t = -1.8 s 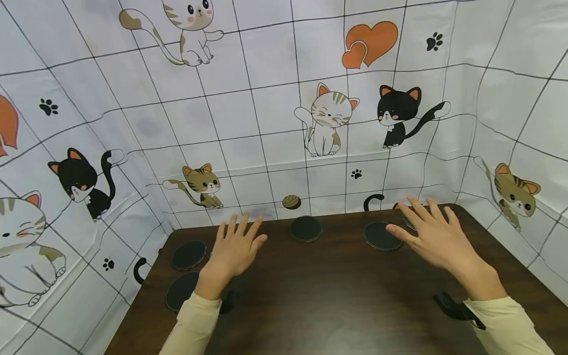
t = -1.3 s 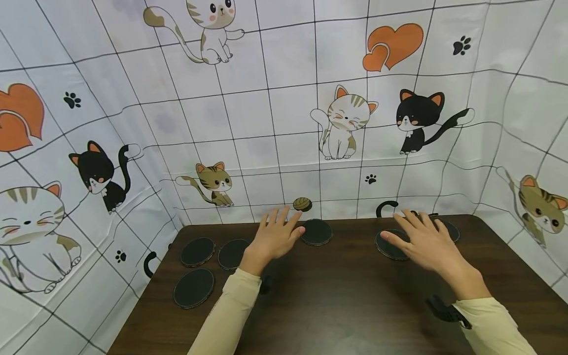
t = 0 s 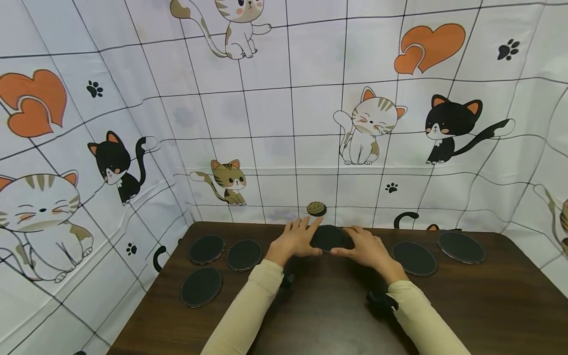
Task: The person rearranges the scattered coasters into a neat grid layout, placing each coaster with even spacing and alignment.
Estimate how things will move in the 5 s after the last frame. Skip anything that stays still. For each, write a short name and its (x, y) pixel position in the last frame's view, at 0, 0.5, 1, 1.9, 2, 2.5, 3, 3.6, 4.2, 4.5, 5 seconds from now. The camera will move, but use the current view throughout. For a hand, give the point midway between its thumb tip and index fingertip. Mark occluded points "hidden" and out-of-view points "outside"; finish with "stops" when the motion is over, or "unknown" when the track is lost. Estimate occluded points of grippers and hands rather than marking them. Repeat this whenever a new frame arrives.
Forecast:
round black coaster: (329, 239) (329, 239) (329, 240) (330, 239) (329, 240) (328, 233) (333, 226) (333, 223) (334, 226) (333, 228) (326, 238)
left hand: (325, 234) (321, 237) (323, 238) (322, 240) (323, 241) (322, 235) (324, 228) (325, 226) (326, 229) (323, 232) (316, 241)
right hand: (340, 238) (339, 239) (340, 241) (338, 241) (338, 242) (338, 237) (343, 229) (345, 225) (347, 229) (343, 232) (336, 241)

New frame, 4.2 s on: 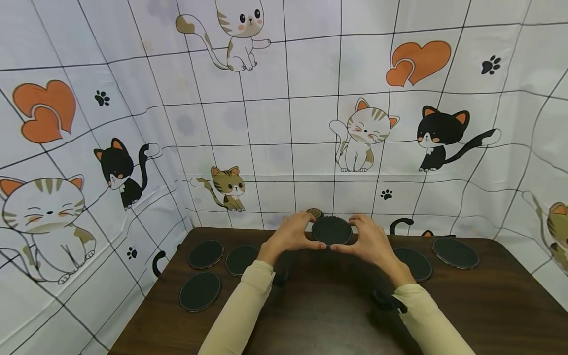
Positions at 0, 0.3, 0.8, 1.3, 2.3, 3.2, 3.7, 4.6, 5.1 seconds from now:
round black coaster: (331, 231) (330, 233) (323, 242) (314, 247) (312, 263) (302, 281) (296, 291) (296, 296) (296, 296)
left hand: (323, 233) (320, 236) (313, 245) (305, 250) (302, 265) (291, 284) (285, 293) (285, 297) (285, 299)
right hand: (343, 234) (340, 236) (333, 245) (326, 250) (325, 264) (315, 286) (310, 295) (309, 302) (308, 302)

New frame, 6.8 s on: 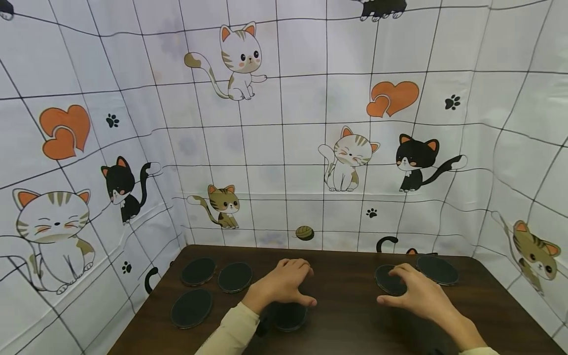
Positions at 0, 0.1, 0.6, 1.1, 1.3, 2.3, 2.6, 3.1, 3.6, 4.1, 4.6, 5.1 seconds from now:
left hand: (317, 289) (323, 288) (357, 290) (384, 293) (389, 286) (386, 282) (390, 279) (387, 281) (385, 285) stops
right hand: (384, 286) (389, 286) (405, 283) (411, 280) (414, 280) (418, 289) (414, 287) (410, 286) (409, 287) stops

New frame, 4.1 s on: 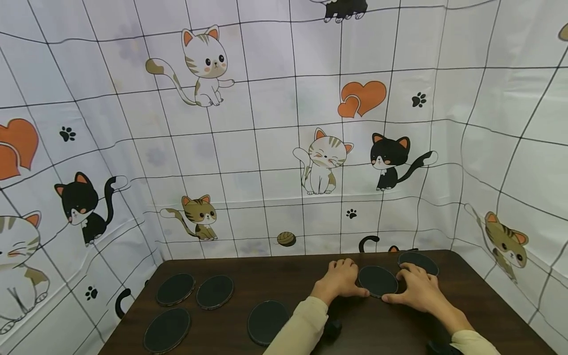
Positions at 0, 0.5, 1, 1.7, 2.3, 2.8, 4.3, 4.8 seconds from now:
round black coaster: (378, 282) (378, 282) (376, 281) (376, 272) (365, 274) (353, 281) (331, 298) (328, 304)
left hand: (366, 283) (366, 283) (364, 283) (363, 275) (352, 278) (340, 286) (315, 304) (311, 309)
right hand: (391, 288) (391, 291) (389, 289) (390, 280) (380, 280) (368, 287) (346, 305) (342, 309)

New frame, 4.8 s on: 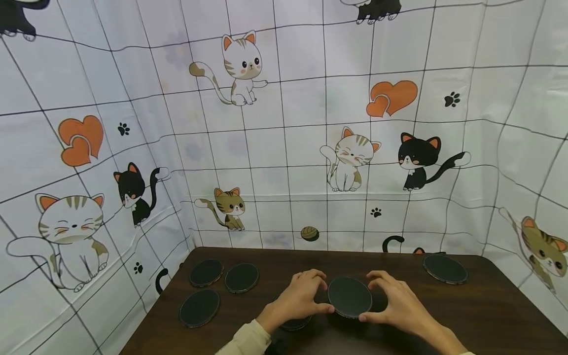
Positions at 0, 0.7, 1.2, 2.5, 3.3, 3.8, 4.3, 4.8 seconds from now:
round black coaster: (350, 297) (341, 306) (339, 310) (335, 310) stops
left hand: (333, 300) (325, 311) (323, 315) (321, 311) (320, 309) (323, 302) (333, 282) (360, 273)
right hand: (364, 303) (355, 311) (354, 315) (350, 313) (347, 312) (353, 305) (368, 289) (391, 280)

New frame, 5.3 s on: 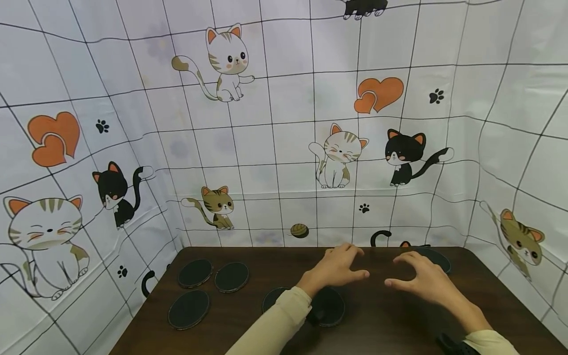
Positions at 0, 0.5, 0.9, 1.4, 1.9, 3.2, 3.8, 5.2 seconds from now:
left hand: (369, 265) (374, 261) (386, 259) (397, 260) (408, 262) (418, 260) (420, 269) (418, 270)
right hand: (391, 271) (406, 266) (427, 265) (447, 265) (450, 267) (445, 268) (451, 271) (447, 273)

